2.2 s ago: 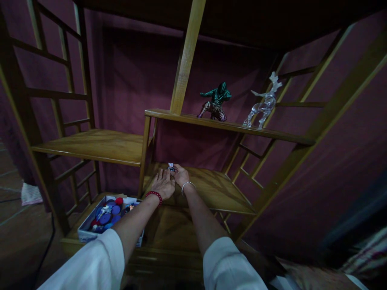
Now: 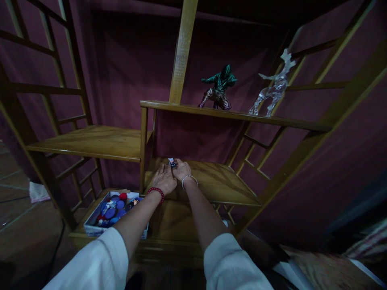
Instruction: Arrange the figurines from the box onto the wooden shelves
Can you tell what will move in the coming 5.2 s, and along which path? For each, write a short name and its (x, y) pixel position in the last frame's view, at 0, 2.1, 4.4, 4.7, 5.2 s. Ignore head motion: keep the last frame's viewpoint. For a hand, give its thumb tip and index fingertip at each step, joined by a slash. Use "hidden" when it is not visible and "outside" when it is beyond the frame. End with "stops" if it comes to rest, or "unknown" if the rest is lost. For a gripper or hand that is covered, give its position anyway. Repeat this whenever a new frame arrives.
left hand: (175, 177)/(170, 166) (172, 189)/(174, 185) (120, 236)/(120, 232) (119, 225)/(116, 230) (112, 218)/(113, 206)
right hand: (175, 169)/(173, 161) (184, 175)/(181, 168) (137, 227)/(133, 222) (134, 226)/(129, 222) (128, 226)/(124, 225)

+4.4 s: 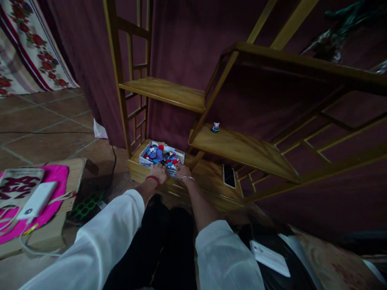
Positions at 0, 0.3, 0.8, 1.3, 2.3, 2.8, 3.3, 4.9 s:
left hand: (168, 170)/(166, 168) (165, 164)/(162, 167) (158, 159)/(158, 152) (157, 154)/(158, 153) (162, 157)/(164, 155) (167, 160)/(171, 154) (167, 161)/(172, 153) (167, 163)/(168, 162)
right hand: (178, 169)/(174, 166) (174, 169)/(170, 165) (169, 168)/(166, 166) (165, 168)/(164, 166) (170, 159)/(168, 163) (174, 156)/(170, 162) (171, 159)/(171, 162) (175, 159)/(175, 159)

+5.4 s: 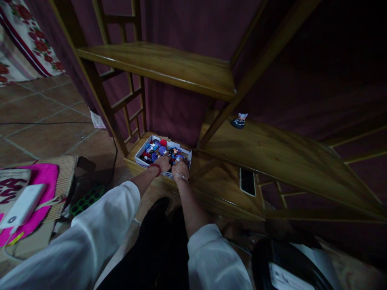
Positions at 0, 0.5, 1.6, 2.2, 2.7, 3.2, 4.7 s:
left hand: (168, 165)/(171, 162) (165, 157)/(163, 153) (163, 148)/(160, 142) (160, 149)/(160, 145) (162, 151)/(164, 145) (163, 149)/(164, 145) (170, 157)/(169, 154)

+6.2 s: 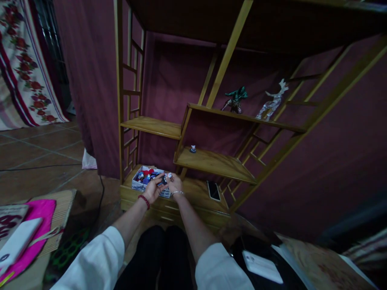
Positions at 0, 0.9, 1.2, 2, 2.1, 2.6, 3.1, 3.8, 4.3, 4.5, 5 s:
small white cat figurine on dark base: (166, 178) (176, 180) (180, 184) (189, 196) (190, 196) (190, 200) (185, 202) (180, 203) (173, 211) (173, 212) (179, 216)
left hand: (162, 180)/(164, 173) (168, 183)/(172, 176) (171, 187)/(176, 180) (180, 199)/(183, 195) (181, 200)/(185, 197) (181, 200)/(186, 201) (175, 200)/(183, 202) (170, 199)/(180, 203) (165, 207)/(172, 209) (165, 210)/(172, 210) (174, 216)/(180, 214)
right hand: (167, 177)/(166, 175) (178, 181)/(177, 173) (182, 184)/(180, 174) (190, 198)/(186, 186) (191, 199)/(186, 186) (190, 203)/(185, 190) (187, 207)/(181, 194) (182, 206)/(174, 199) (176, 215)/(167, 208) (175, 217)/(167, 208) (179, 219)/(173, 208)

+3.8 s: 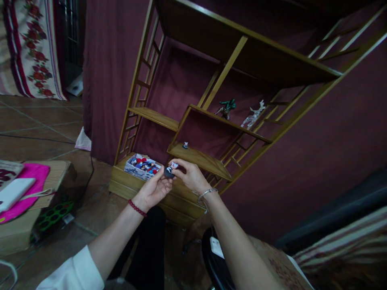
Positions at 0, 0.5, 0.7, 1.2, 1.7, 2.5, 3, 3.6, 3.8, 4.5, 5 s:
small white cat figurine on dark base: (171, 170) (165, 175) (164, 175) (169, 179) (171, 179) (168, 180) (176, 180) (183, 176) (185, 172) (185, 165) (187, 162)
left hand: (164, 168)/(170, 171) (159, 173)/(164, 174) (158, 174)/(163, 175) (165, 179)/(169, 178) (166, 180)/(169, 179) (164, 182)/(166, 181) (172, 181)/(175, 180) (181, 176)/(184, 176) (182, 172)/(185, 172) (182, 164)/(185, 165) (184, 161)/(186, 161)
right hand: (173, 171)/(167, 166) (167, 176)/(161, 170) (166, 178)/(161, 171) (168, 182)/(165, 174) (171, 181)/(168, 171) (167, 182)/(165, 177) (175, 183)/(174, 176) (183, 178)/(181, 171) (185, 175)/(184, 167) (186, 167)/(184, 163) (186, 166)/(185, 159)

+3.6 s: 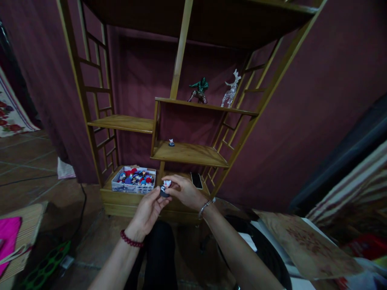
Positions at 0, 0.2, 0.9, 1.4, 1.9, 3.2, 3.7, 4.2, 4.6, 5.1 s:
small white cat figurine on dark base: (166, 188) (168, 180) (167, 171) (169, 166) (174, 160) (184, 150) (187, 149) (186, 147) (184, 146) (183, 145)
left hand: (162, 188)/(166, 187) (164, 182)/(168, 180) (163, 172)/(167, 172) (166, 166)/(169, 166) (170, 162)/(173, 162) (181, 151)/(183, 152) (182, 153)/(183, 151) (182, 152)/(185, 149) stops
right hand: (165, 190)/(162, 181) (169, 184)/(166, 174) (168, 173)/(166, 168) (169, 171)/(167, 163) (173, 165)/(171, 159) (183, 155)/(183, 149) (185, 152)/(186, 148) (184, 150)/(184, 146) (184, 149)/(184, 145) (183, 148)/(183, 144)

